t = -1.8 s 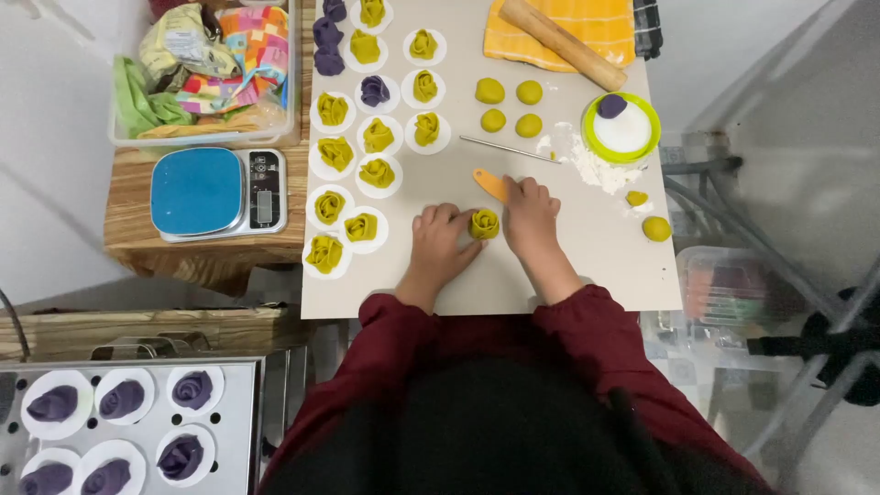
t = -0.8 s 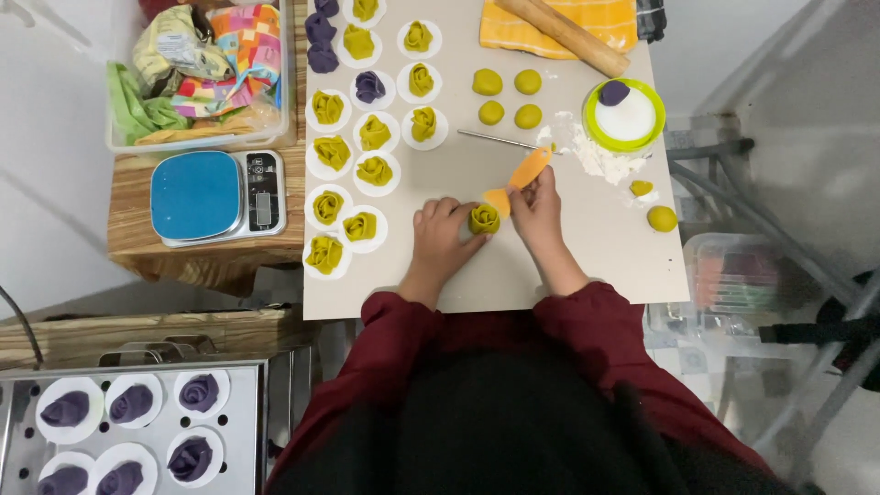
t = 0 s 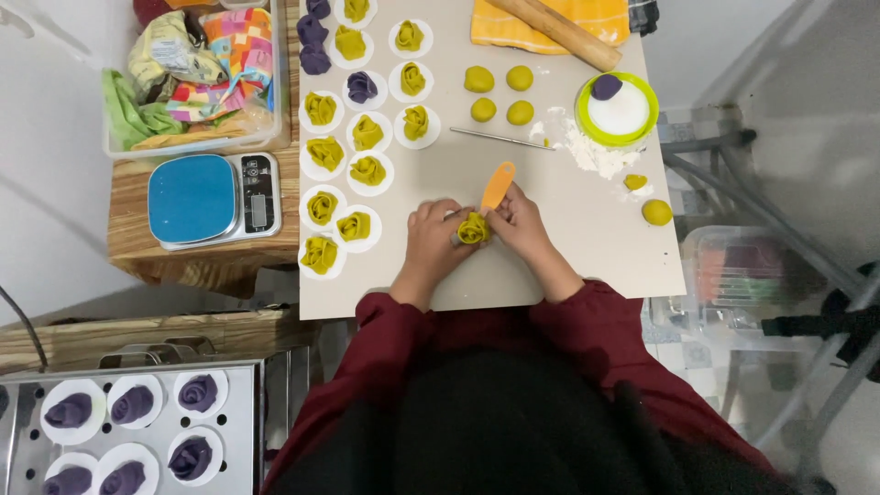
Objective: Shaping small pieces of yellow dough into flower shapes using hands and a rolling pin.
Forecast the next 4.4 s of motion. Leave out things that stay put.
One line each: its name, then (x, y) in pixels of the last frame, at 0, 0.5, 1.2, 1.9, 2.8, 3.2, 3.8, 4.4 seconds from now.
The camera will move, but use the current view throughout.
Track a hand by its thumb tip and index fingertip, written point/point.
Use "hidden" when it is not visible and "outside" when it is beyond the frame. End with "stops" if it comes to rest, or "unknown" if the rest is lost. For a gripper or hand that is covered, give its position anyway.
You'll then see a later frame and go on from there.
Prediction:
yellow dough rose: (473, 228) (459, 217) (435, 203) (439, 199) stops
orange plastic scraper: (495, 190) (519, 185) (541, 184) (526, 181) stops
left hand: (481, 245)/(473, 210) (469, 228)/(459, 192) (448, 213)/(429, 187) (449, 211)/(432, 179) (447, 209)/(432, 178) (446, 208)/(429, 183) (447, 203)/(431, 178) (437, 214)/(423, 175)
right hand: (488, 210)/(491, 200) (513, 194)/(523, 174) (527, 191)/(593, 163) (602, 124)/(619, 110) (622, 118)/(621, 114) (618, 116)/(615, 112) (470, 212)/(463, 177) (451, 211)/(452, 189)

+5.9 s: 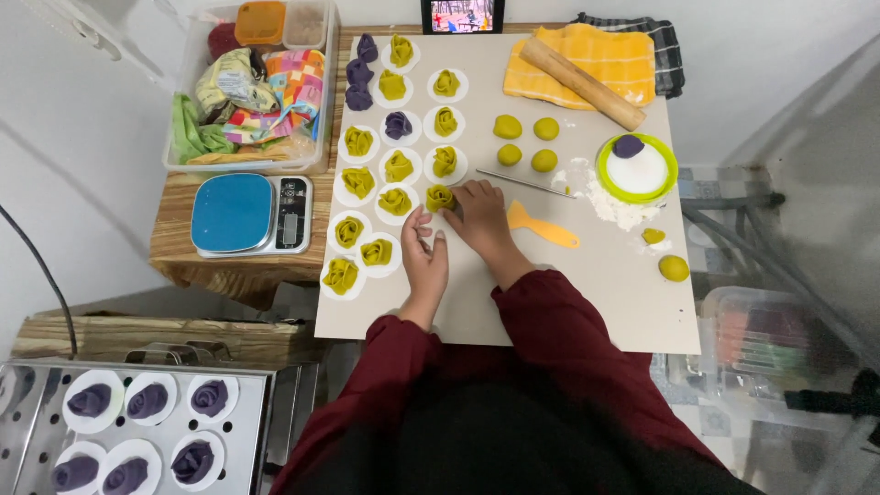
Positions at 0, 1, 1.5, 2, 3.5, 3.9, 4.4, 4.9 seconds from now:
yellow dough ball: (545, 161) (545, 161) (545, 161) (539, 163) (500, 250) (503, 258) (503, 251) (504, 262)
left hand: (440, 238)/(420, 209) (442, 238)/(425, 211) (444, 236)/(432, 212) (456, 235)/(457, 232) (502, 238)/(494, 257) (501, 237)/(491, 259) (498, 233)/(489, 256) (506, 249)/(497, 261)
right hand: (444, 210)/(453, 194) (441, 212)/(451, 191) (536, 180)/(556, 151) (536, 169)/(546, 152) (504, 237)/(503, 257) (512, 243)/(509, 263) (512, 237)/(507, 258) (524, 242)/(513, 266)

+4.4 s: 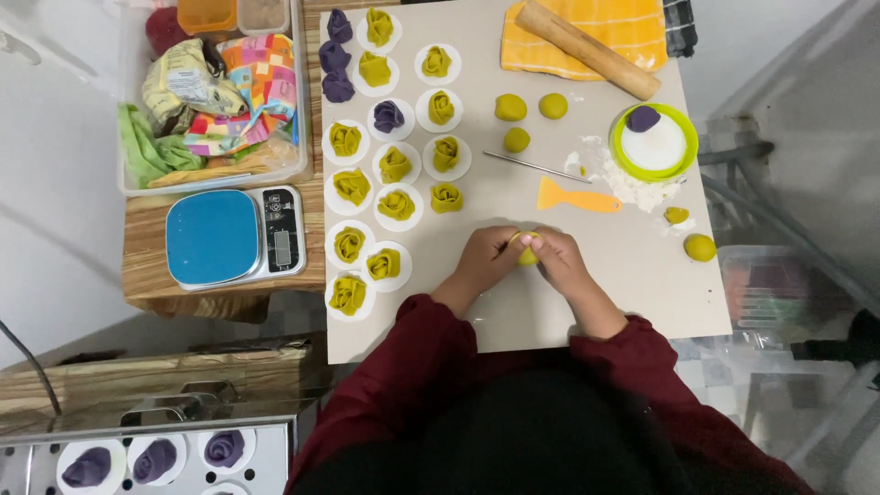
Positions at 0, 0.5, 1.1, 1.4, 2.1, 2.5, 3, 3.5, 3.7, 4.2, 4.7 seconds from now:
yellow dough ball: (527, 249) (529, 261) (525, 249) (529, 242) (527, 240) (530, 241) (527, 233) (519, 224) stops
left hand: (525, 234)/(515, 258) (538, 253)/(525, 264) (531, 248)/(516, 265) (530, 237)/(519, 259) (529, 238)/(522, 252) (536, 248)/(523, 264) (534, 242)/(524, 254) (522, 228)/(518, 236) (525, 224)/(509, 236) (522, 227)/(506, 241) (509, 220)/(514, 240)
right hand: (537, 234)/(531, 256) (552, 240)/(538, 264) (540, 240)/(530, 258) (548, 239)/(531, 250) (539, 237)/(527, 254) (543, 237)/(528, 253) (548, 233)/(529, 245) (611, 252)/(577, 194) outside/(725, 425) outside (532, 237)/(547, 211)

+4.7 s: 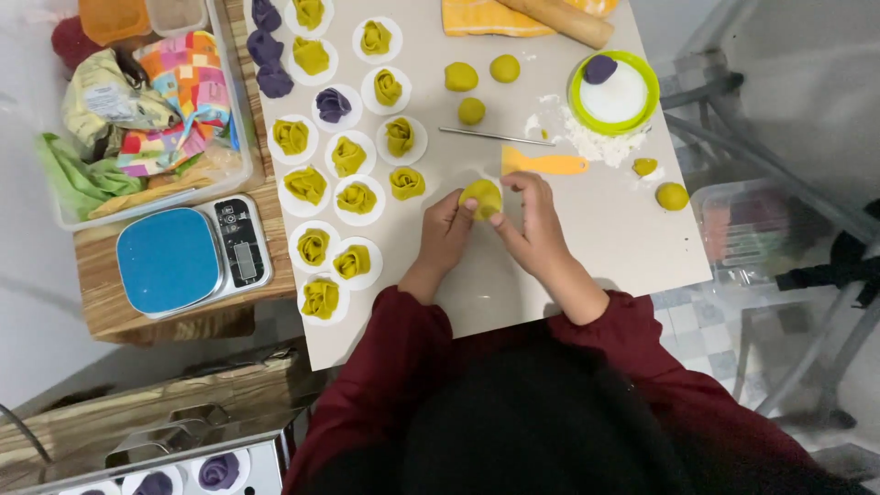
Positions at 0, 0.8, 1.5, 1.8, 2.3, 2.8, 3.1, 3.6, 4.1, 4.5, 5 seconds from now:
yellow dough ball: (481, 198) (494, 225) (499, 236) (499, 220) (500, 233) (497, 214) (512, 215) (502, 221) stops
left hand: (468, 197)/(478, 217) (492, 213)/(492, 233) (492, 213)/(487, 240) (487, 207)/(478, 233) (502, 223)/(489, 243) (489, 213)/(484, 234) (498, 218)/(489, 243) (494, 221)/(486, 244) (487, 210)/(485, 236) (491, 213)/(477, 240) (495, 216)/(484, 238)
right hand: (490, 213)/(505, 182) (504, 220)/(499, 239) (493, 231)/(498, 245) (496, 220)/(495, 222) (511, 213)/(508, 225) (501, 219)/(496, 233) (514, 211)/(511, 223) (499, 216)/(499, 235) (506, 214)/(500, 232) (498, 218)/(494, 234) (493, 219)/(497, 228)

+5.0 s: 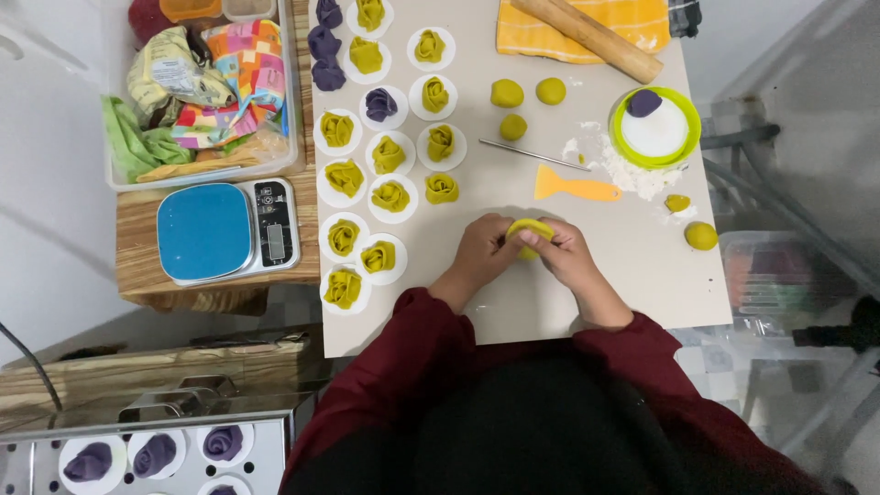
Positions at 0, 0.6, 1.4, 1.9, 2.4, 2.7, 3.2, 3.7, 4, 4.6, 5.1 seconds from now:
yellow dough ball: (529, 235) (519, 234) (535, 228) (527, 236) (535, 231) (527, 229) (549, 221) (545, 224) (536, 220) (533, 217) (534, 208)
left hand: (529, 231)/(513, 251) (520, 224)/(499, 248) (534, 238)/(522, 255) (524, 231)/(521, 248) (536, 237)/(528, 232) (530, 230)/(529, 227) (544, 237)/(538, 231) (533, 228)/(526, 238) (531, 229)/(525, 234) (538, 227)/(531, 226) (527, 223)/(530, 224)
right hand: (524, 233)/(526, 243) (520, 227)/(513, 243) (542, 220)/(535, 234) (535, 227)/(527, 243) (543, 217)/(536, 244) (550, 232)/(536, 227) (558, 217)/(539, 219) (553, 215)/(542, 224) (544, 217)/(531, 221) (545, 220)/(535, 244) (535, 228)/(529, 237)

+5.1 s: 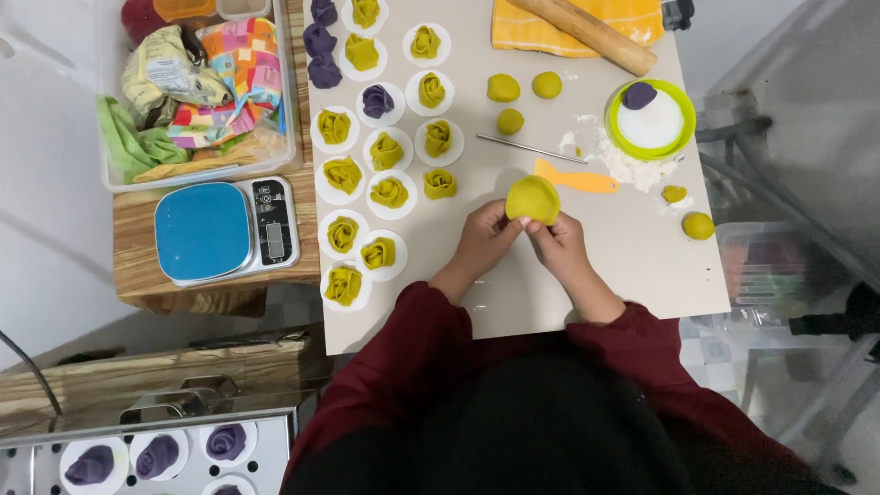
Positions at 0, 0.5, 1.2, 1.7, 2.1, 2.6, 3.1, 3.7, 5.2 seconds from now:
yellow dough ball: (532, 201) (524, 221) (519, 230) (511, 247) (515, 242) (507, 247) (516, 249) (506, 240) (516, 245)
left hand: (526, 216)/(529, 216) (518, 214)/(518, 223) (517, 212)/(519, 223) (492, 198)/(489, 232) (492, 203)/(508, 212) (486, 195)/(495, 225) (514, 211)/(500, 236) (481, 196)/(500, 221) (502, 197)/(502, 218)
right hand: (534, 220)/(528, 230) (528, 216)/(523, 228) (536, 219)/(537, 239) (517, 262)/(527, 258) (511, 241)/(522, 247) (491, 259)/(510, 253) (495, 249)/(515, 256) (496, 251)/(511, 257) (501, 244)/(515, 256)

